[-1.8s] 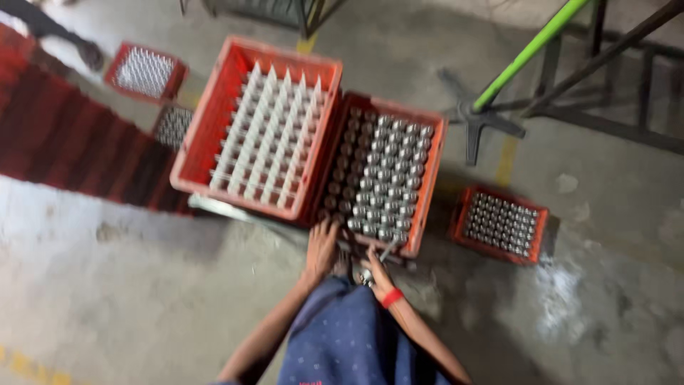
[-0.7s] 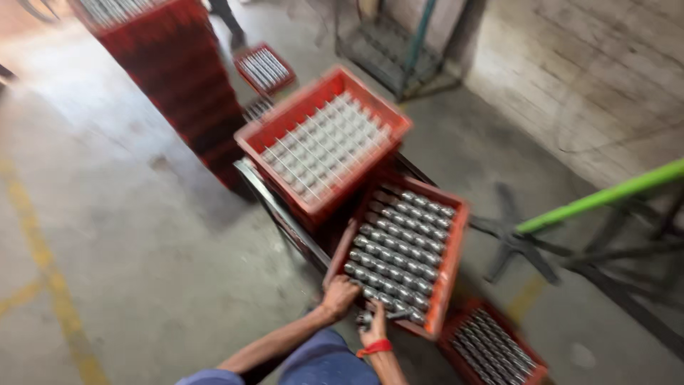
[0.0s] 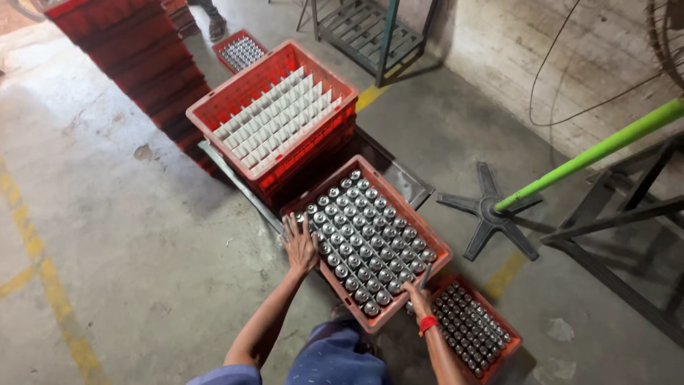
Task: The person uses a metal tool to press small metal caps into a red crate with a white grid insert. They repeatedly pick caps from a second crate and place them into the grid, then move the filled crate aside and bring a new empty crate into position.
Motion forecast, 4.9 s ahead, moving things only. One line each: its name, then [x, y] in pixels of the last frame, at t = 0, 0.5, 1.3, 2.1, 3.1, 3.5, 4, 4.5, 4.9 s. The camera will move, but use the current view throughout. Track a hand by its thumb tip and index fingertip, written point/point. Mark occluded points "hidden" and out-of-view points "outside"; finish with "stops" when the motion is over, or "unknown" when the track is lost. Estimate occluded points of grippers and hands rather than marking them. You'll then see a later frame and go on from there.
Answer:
red crate full of metal caps: [367, 242] [368, 243] [359, 256] [406, 324] [475, 331] [479, 328] stops
metal tool with round head and long rod: [419, 289] [410, 295] [419, 306] hidden hidden [489, 362] [426, 352] [386, 338] [323, 196]
left hand: [320, 226]/[306, 201] [323, 209]/[301, 187] [333, 199]/[315, 207] [372, 294]/[362, 281] [465, 295]/[451, 284] [448, 302]/[444, 298] [373, 275]/[375, 271] [302, 240]/[304, 233] [224, 134]/[214, 119]
right hand: [397, 276]/[400, 283] [383, 283]/[384, 289] [398, 294]/[397, 302] [454, 362]/[459, 368] [515, 352]/[522, 368] [480, 340]/[473, 356] [419, 327]/[407, 337] [384, 304]/[370, 313] [320, 175]/[320, 175]

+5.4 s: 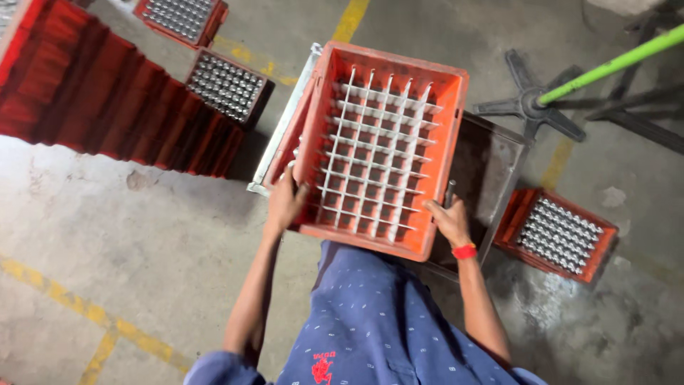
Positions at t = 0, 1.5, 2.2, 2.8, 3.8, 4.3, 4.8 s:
red crate with white grid insert: [379, 150] [457, 194] [456, 191] [460, 184] stops
metal tool with round head and long rod: [449, 198] hidden hidden [526, 251] [445, 239] [461, 231] [458, 231]
cylindrical metal cap: hidden [357, 212] [357, 212] [357, 212] [386, 209] [400, 207] [418, 234]
left hand: [308, 181]/[294, 160] [288, 147]/[277, 145] [290, 146]/[276, 146] [303, 166]/[292, 144] [358, 212]/[362, 209] [415, 215]/[409, 209] [419, 239]/[418, 229]
right hand: [420, 195]/[426, 197] [477, 230]/[478, 228] [477, 231]/[482, 230] [558, 230]/[525, 228] [429, 233]/[429, 217] [447, 234]/[446, 215] [436, 244]/[442, 216]

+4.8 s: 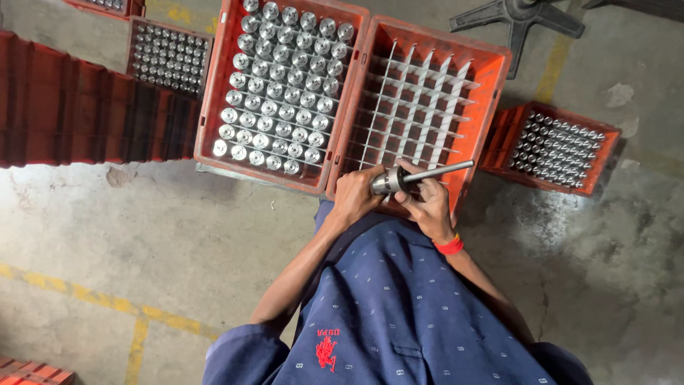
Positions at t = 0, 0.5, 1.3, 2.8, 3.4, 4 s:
metal tool with round head and long rod: [419, 175] [438, 175] [426, 184] [440, 182] [428, 196] [420, 189]
cylindrical metal cap: [381, 185] [368, 184] [348, 183] stops
cylindrical metal cap: [316, 139] [316, 139] [316, 139] [316, 139] [304, 136] [379, 203]
left hand: [384, 190]/[382, 179] [352, 193]/[353, 176] [311, 165]/[301, 149] [341, 184]/[354, 173] [300, 149]/[293, 125] [386, 216]/[386, 200]
right hand: [396, 194]/[401, 162] [416, 183]/[424, 163] [411, 193]/[415, 175] [419, 191]/[427, 174] [410, 203]/[416, 185] [402, 207]/[404, 178]

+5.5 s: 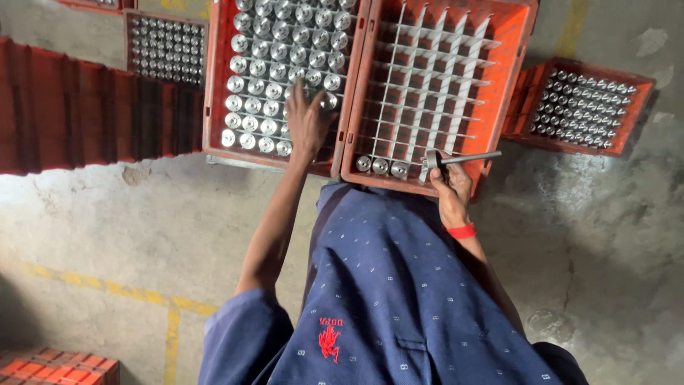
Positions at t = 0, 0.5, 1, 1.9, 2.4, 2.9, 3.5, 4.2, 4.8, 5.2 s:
metal tool with round head and long rod: [451, 160] [439, 162] [442, 162] [469, 165] [452, 172] [444, 152] [462, 170] [503, 160] [462, 166] [441, 166]
cylindrical metal cap: [328, 102] [338, 124] [403, 172] [418, 173] stops
cylindrical metal cap: [331, 81] [331, 81] [331, 81] [331, 81] [322, 90] [393, 166] [421, 185] [433, 176] hidden hidden
cylindrical metal cap: [336, 61] [336, 61] [336, 61] [336, 61] [336, 61] [336, 61] [336, 61] [336, 61] [339, 62] [335, 110]
left hand: [334, 108]/[324, 85] [350, 118]/[356, 123] [403, 181]/[401, 164] [336, 110]/[339, 94] [336, 102]/[320, 80] [390, 180]/[391, 156] [417, 198]/[421, 178] [417, 189]/[422, 175] [351, 70]/[338, 51] [361, 110]/[358, 115]
right hand: [431, 169]/[437, 151] [421, 174]/[425, 155] [420, 180]/[427, 149] [449, 173]/[453, 161] [430, 179]/[436, 162] [420, 173]/[425, 144] [442, 188]/[446, 161] [486, 168]/[490, 152] [451, 178]/[450, 161] [425, 177]/[429, 157]

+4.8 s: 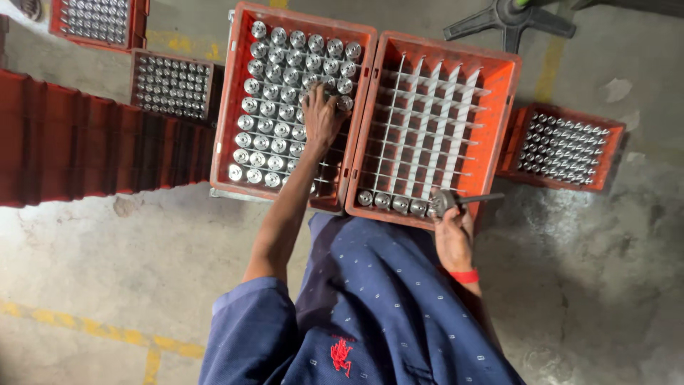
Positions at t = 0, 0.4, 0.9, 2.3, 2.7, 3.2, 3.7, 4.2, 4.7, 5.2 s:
metal tool with round head and long rod: [460, 201] [439, 201] [439, 197] [472, 203] [450, 203] [431, 193] [463, 182] [460, 201] [454, 211] [441, 197]
cylindrical metal cap: [343, 104] [341, 148] [404, 213] hidden hidden hidden hidden hidden hidden hidden
cylindrical metal cap: [345, 86] [345, 86] [345, 86] [346, 86] [333, 108] [395, 208] [376, 188] [367, 191] [367, 184] [367, 184]
cylindrical metal cap: [348, 68] [348, 68] [348, 68] [348, 68] [348, 68] [348, 68] [348, 68] [348, 68] [349, 68] [361, 138]
left hand: [353, 110]/[341, 94] [364, 147]/[359, 151] [407, 221]/[406, 202] [356, 84]/[342, 70] [336, 122]/[337, 101] [400, 218]/[396, 201] [371, 204]/[372, 179] [364, 191]/[378, 177] [359, 72]/[348, 52] [385, 141]/[375, 144]
right hand: [450, 212]/[447, 196] [424, 211]/[427, 192] [423, 218]/[423, 191] [451, 209]/[456, 197] [432, 210]/[436, 194] [413, 211]/[417, 185] [444, 193]/[446, 176] [441, 208]/[448, 192] [435, 216]/[442, 202] [421, 206]/[426, 187]

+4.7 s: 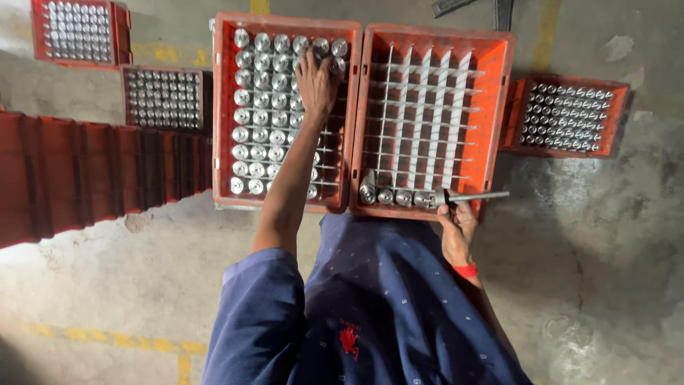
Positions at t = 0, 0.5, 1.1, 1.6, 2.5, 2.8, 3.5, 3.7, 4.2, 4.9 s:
metal tool with round head and long rod: [458, 198] [443, 185] [430, 187] [461, 169] [461, 197] [457, 203] [438, 180] [435, 183] [473, 167] [461, 184]
cylindrical metal cap: [337, 66] [356, 139] [401, 206] [391, 182] stops
cylindrical metal cap: [339, 47] [339, 47] [339, 47] [339, 47] [339, 47] [339, 46] [385, 177] [399, 199] [405, 188] [403, 180]
left hand: [348, 68]/[334, 49] [381, 137]/[372, 140] [406, 218]/[404, 197] [391, 198]/[384, 175] [333, 52]/[330, 30] [328, 51]/[326, 32] [398, 181]/[391, 178] [399, 205]/[397, 193] [412, 200]/[400, 175] [366, 177]/[384, 161]
right hand: [440, 205]/[446, 189] [425, 197]/[428, 177] [419, 210]/[417, 185] [444, 178]/[445, 162] [443, 204]/[449, 186] [438, 209]/[445, 190] [421, 198]/[423, 177] [419, 203]/[420, 177] [454, 180]/[458, 163] [443, 193]/[447, 176]

